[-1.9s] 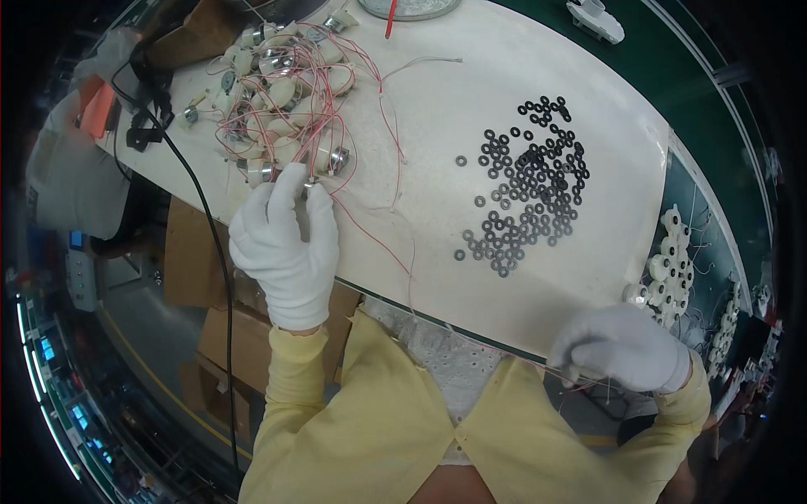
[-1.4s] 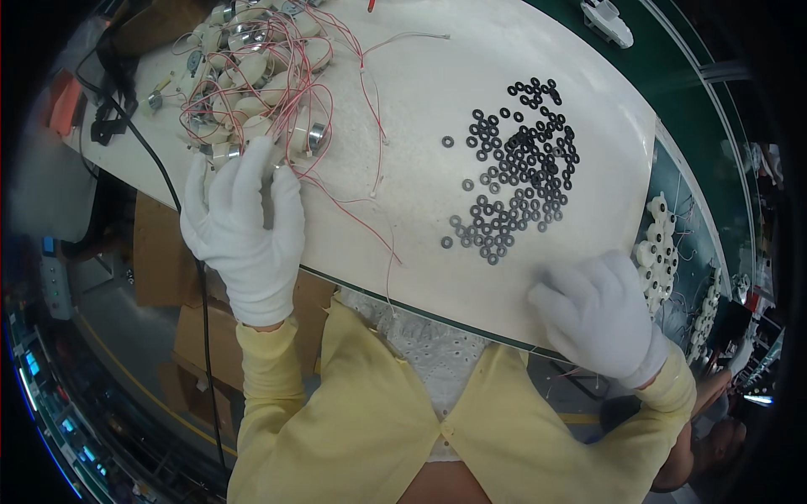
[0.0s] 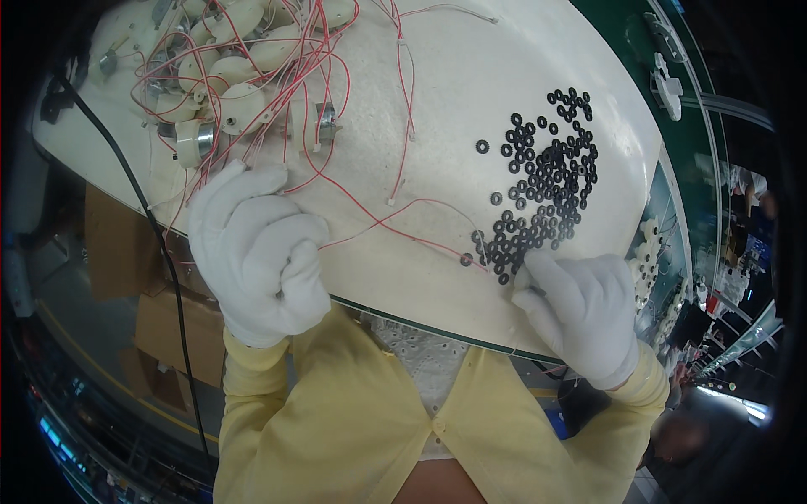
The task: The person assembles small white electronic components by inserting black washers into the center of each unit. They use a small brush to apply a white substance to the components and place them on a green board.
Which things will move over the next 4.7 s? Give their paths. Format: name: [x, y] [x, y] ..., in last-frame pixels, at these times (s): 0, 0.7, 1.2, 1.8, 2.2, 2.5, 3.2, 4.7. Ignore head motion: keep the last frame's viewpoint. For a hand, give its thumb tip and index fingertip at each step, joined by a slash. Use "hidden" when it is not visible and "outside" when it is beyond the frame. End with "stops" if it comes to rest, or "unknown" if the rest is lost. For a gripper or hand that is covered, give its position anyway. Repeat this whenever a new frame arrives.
white geared motor with red wires: [528, 282] [539, 299] [597, 306] [650, 370] [689, 304] [679, 271] [675, 268] hidden
white geared motor with red wires: hidden hidden [204, 284] [132, 263] [120, 282] [131, 310] [158, 344] [561, 292]
white geared motor with red wires: [313, 122] [313, 122] [313, 122] [313, 122] [313, 122] [313, 122] [313, 122] [325, 153]
left hand: [306, 246]/[311, 231] [285, 246]/[290, 241] [149, 274]/[199, 250] [116, 222]/[80, 205] [77, 277]/[81, 208] [66, 314]/[78, 231] [102, 375]/[117, 292] [350, 150]/[366, 119]
right hand: [528, 293]/[539, 262] [532, 302]/[538, 274] [579, 309]/[593, 289] [616, 373]/[639, 348] [662, 289]/[669, 268] [660, 256]/[656, 234] [655, 252]/[661, 223] [532, 298]/[566, 281]

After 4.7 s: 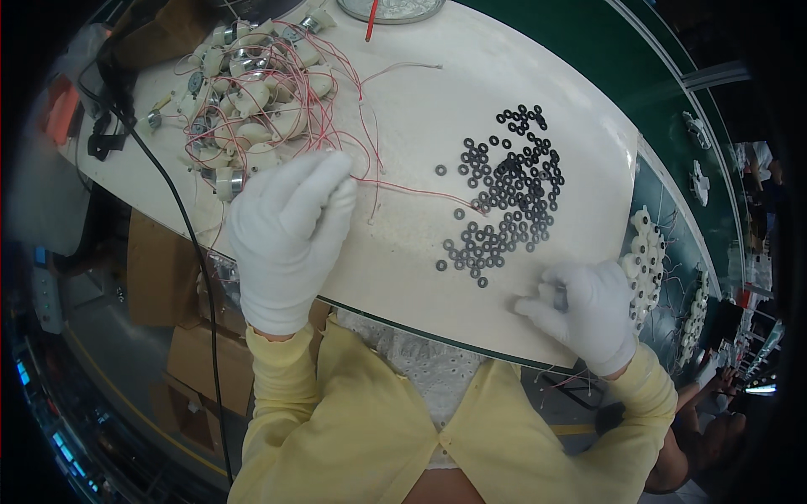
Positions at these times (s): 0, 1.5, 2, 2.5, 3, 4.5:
white geared motor with red wires: [552, 295] [495, 271] [502, 278] [562, 275] [701, 325] hidden
white geared motor with red wires: [323, 189] [274, 260] [235, 264] [233, 263] [227, 251] hidden
left hand: [340, 185]/[344, 159] [286, 255]/[264, 210] [195, 290]/[230, 218] [192, 271]/[218, 202] [191, 247]/[214, 197] [510, 415]/[510, 374]
right hand: [526, 307]/[554, 282] [518, 296]/[512, 261] [524, 296]/[517, 271] [566, 289]/[583, 259] [671, 343]/[685, 312] [492, 317]/[459, 372]

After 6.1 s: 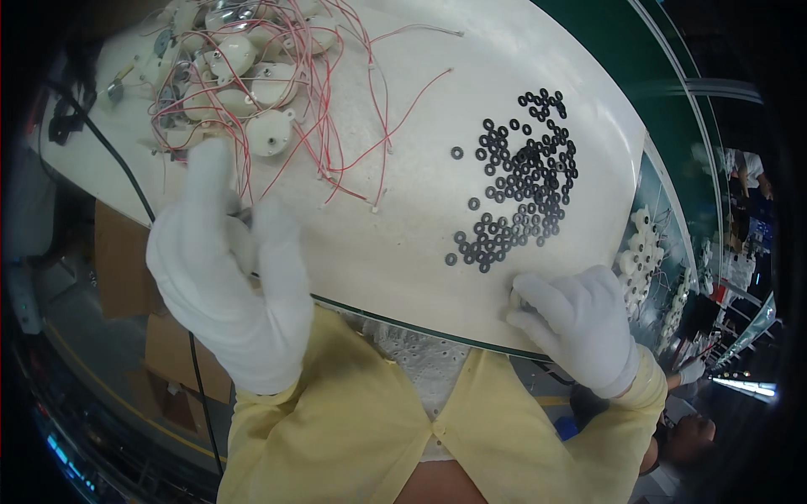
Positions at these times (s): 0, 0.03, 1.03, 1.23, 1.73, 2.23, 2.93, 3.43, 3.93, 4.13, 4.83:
white geared motor with red wires: [521, 297] [520, 298] [543, 264] [546, 258] [686, 318] [647, 279] [642, 273] hidden hidden hidden hidden
white geared motor with red wires: [242, 239] [260, 239] [333, 197] [328, 193] [331, 189] [299, 213] [276, 191] [374, 299] [496, 415] [567, 419] [648, 420]
left hand: [260, 205]/[224, 143] [278, 200]/[249, 136] [340, 179]/[344, 125] [336, 178]/[339, 125] [338, 172]/[342, 114] [303, 200]/[306, 148] [275, 184]/[276, 133] [412, 437]/[448, 413] [423, 352]/[421, 344] [306, 164]/[271, 116] [290, 134]/[281, 93]
right hand: [522, 315]/[529, 290] [522, 313]/[530, 288] [556, 263]/[576, 222] [569, 274]/[584, 231] [677, 318]/[693, 300] [649, 295]/[658, 271] [649, 280]/[652, 269] [712, 288]/[708, 265] [475, 365]/[411, 388] [558, 402]/[498, 430] [662, 421]/[636, 391]

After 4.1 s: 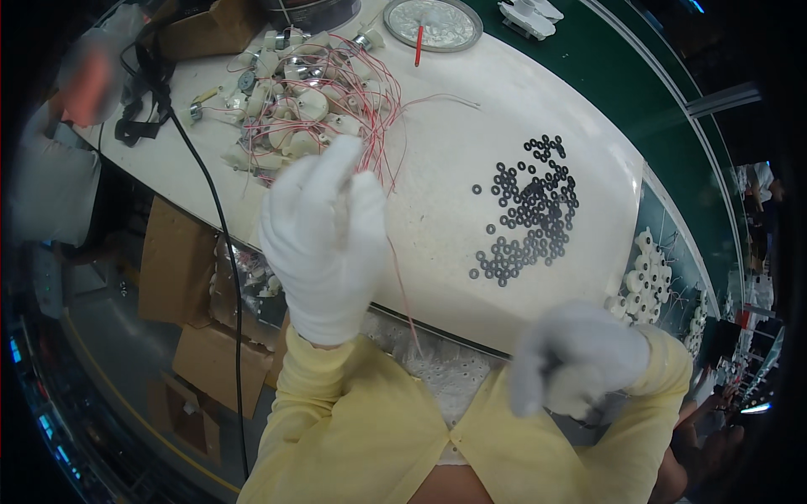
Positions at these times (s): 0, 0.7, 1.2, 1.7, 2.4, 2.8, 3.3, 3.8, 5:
white geared motor with red wires: [574, 388] [665, 422] [596, 268] [591, 261] [578, 255] [582, 270] [589, 266] [721, 349] hidden
left hand: [369, 183]/[352, 144] [352, 166]/[348, 134] [341, 161]/[334, 131] [338, 162]/[333, 133] [341, 165]/[337, 136] [338, 165]/[333, 135] [336, 164]/[332, 134] [312, 164]/[305, 138] [335, 160]/[318, 130]
right hand: [560, 360]/[512, 404] [679, 422]/[650, 394] [601, 264]/[597, 251] [593, 270]/[604, 235] [587, 270]/[585, 252] [596, 282]/[595, 271] [603, 282]/[604, 259] [729, 353]/[718, 316] [680, 320]/[693, 304]

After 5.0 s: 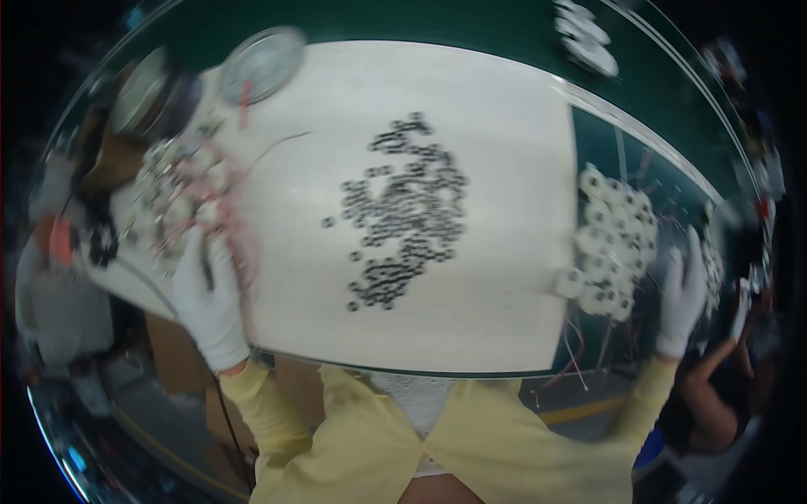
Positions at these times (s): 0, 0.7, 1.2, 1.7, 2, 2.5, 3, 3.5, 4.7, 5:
white geared motor with red wires: hidden [222, 317] [238, 324] hidden hidden [739, 360] [714, 377] [487, 318] [446, 296] [455, 309]
white geared motor with red wires: [207, 220] [207, 220] [207, 220] [207, 220] [207, 220] [207, 220] [207, 220] [207, 220] [240, 297] [236, 298]
white geared motor with red wires: [133, 232] [133, 232] [133, 232] [133, 232] [147, 223] hidden hidden hidden hidden hidden
left hand: [219, 246]/[199, 228] [221, 308]/[187, 291] [235, 396]/[185, 293] [195, 227]/[158, 211] [152, 223]/[123, 219] [153, 163]/[138, 140] [240, 178]/[242, 165] [212, 279]/[205, 273] [262, 297]/[238, 269] [264, 293]/[238, 270]
right hand: [679, 254]/[691, 229] [332, 314]/[263, 246] [237, 356]/[184, 273] unknown

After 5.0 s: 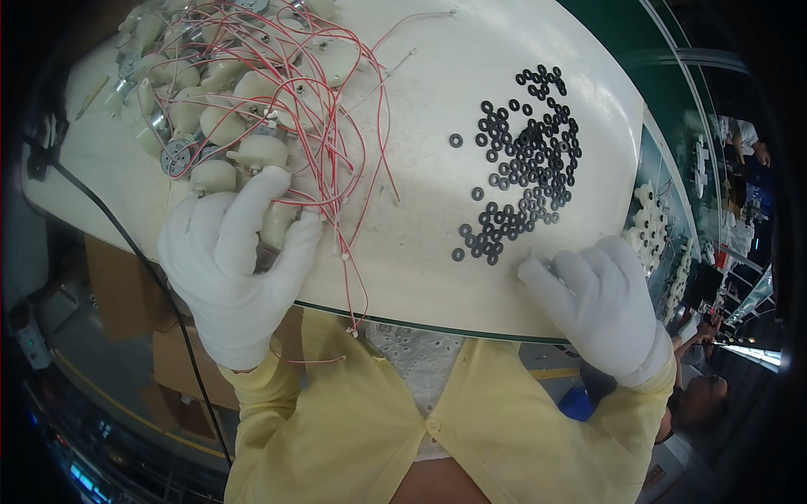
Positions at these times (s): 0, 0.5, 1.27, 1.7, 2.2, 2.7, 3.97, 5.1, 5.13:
white geared motor with red wires: [535, 272] [571, 307] [654, 317] [640, 282] [638, 275] hidden hidden hidden hidden
white geared motor with red wires: [276, 226] [263, 220] [222, 219] [217, 221] [268, 297] [404, 435] hidden hidden hidden
left hand: [299, 218]/[281, 177] [292, 212]/[278, 172] [224, 217]/[218, 178] [242, 219]/[226, 175] [176, 238]/[159, 191] [405, 484]/[396, 472] [656, 25]/outside [257, 171]/[226, 139] [262, 171]/[231, 135]
right hand: [564, 295]/[543, 266] [600, 310]/[573, 279] [675, 307]/[654, 295] [654, 277]/[649, 265] [657, 284]/[663, 269] [701, 283]/[678, 224] [549, 80]/[463, 51] [423, 235]/[377, 221] [425, 232]/[377, 218]

